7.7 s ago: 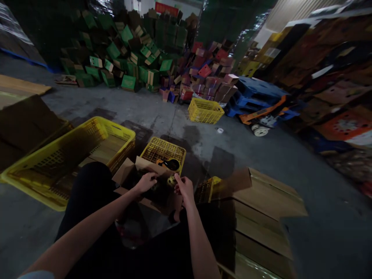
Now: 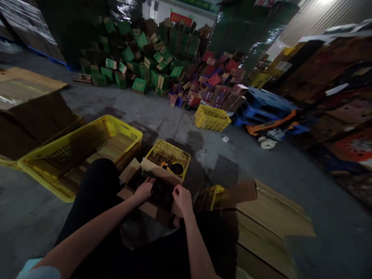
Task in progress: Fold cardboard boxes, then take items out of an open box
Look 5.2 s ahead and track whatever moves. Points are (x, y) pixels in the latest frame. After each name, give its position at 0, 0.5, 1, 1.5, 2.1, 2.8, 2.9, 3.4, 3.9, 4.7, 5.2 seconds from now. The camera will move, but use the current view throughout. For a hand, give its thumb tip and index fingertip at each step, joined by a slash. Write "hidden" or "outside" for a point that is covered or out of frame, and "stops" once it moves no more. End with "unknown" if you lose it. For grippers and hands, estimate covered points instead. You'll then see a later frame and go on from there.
dark mangosteen with green cap: hidden hidden hidden hidden (163, 196) hidden hidden hidden (156, 182) (163, 187) (167, 187)
left hand: (151, 191)/(156, 181) (148, 186)/(153, 182) (147, 187)/(150, 185) (151, 185)/(153, 183) (162, 194)/(163, 190) (155, 191)/(162, 185) (153, 190)/(160, 188) (152, 187)/(156, 186) (154, 181)/(158, 180) (159, 177)/(160, 178) (147, 183)/(149, 184)
right hand: (176, 190)/(173, 192) (162, 196)/(156, 186) (170, 189)/(167, 186) (161, 195)/(156, 196) (168, 193)/(168, 184) (171, 188)/(170, 185) (171, 188)/(170, 185) (169, 188)/(168, 185) (168, 186)/(166, 182) (167, 183)/(165, 180) (173, 183)/(173, 181)

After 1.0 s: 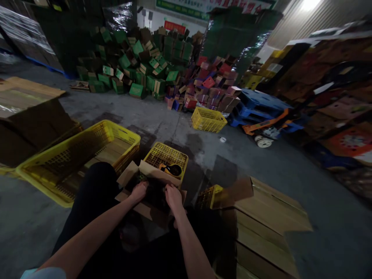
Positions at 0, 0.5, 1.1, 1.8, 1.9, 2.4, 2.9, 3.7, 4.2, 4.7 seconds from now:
dark mangosteen with green cap: hidden hidden (161, 196) hidden hidden hidden (154, 183) (161, 187) (165, 187) (164, 190)
left hand: (145, 189)/(149, 187) (149, 187)/(151, 185) (160, 194)/(161, 191) (154, 193)/(161, 187) (151, 192)/(158, 190) (150, 189)/(155, 188) (152, 182)/(156, 181) (156, 178)/(158, 179) (146, 185)/(148, 185) (154, 190)/(155, 186)
right hand: (168, 190)/(165, 187) (159, 196)/(154, 198) (165, 193)/(166, 184) (169, 189)/(168, 186) (169, 188)/(168, 185) (168, 189)/(166, 186) (166, 186)/(164, 182) (165, 183)/(163, 181) (170, 183)/(170, 181) (170, 185)/(168, 186)

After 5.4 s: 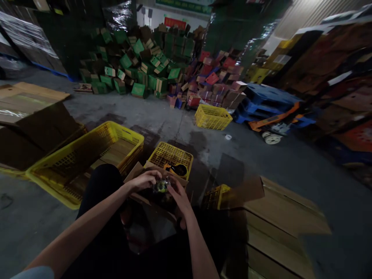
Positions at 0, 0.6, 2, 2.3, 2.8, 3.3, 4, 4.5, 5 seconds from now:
left hand: (155, 183)/(161, 179) (143, 182)/(151, 175) (158, 185)/(160, 175) (161, 181)/(161, 181) unknown
right hand: (168, 186)/(168, 177) (172, 185)/(170, 183) (173, 184)/(170, 182) (174, 184)/(171, 182) (177, 183)/(174, 181) (176, 183)/(175, 182) (177, 187)/(176, 185) (173, 185)/(168, 180) (170, 183)/(169, 184)

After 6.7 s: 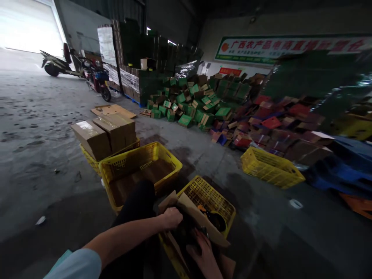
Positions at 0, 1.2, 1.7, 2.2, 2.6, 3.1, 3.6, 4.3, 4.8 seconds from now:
dark mangosteen with green cap: hidden (197, 242) (200, 244) (203, 249) (197, 254) (196, 251) (195, 250) (202, 255) (201, 257)
dark mangosteen with green cap: hidden hidden hidden hidden hidden (177, 221) (180, 228) (184, 236) hidden
left hand: (178, 224)/(178, 224) (186, 230)/(188, 220) unknown
right hand: (191, 246)/(191, 233) (201, 243)/(198, 248) (209, 243)/(207, 247) (215, 246)/(211, 250) (207, 244)/(206, 248) (205, 244)/(204, 247) (205, 244)/(204, 247) (214, 251)/(212, 252) (212, 250)/(210, 252)

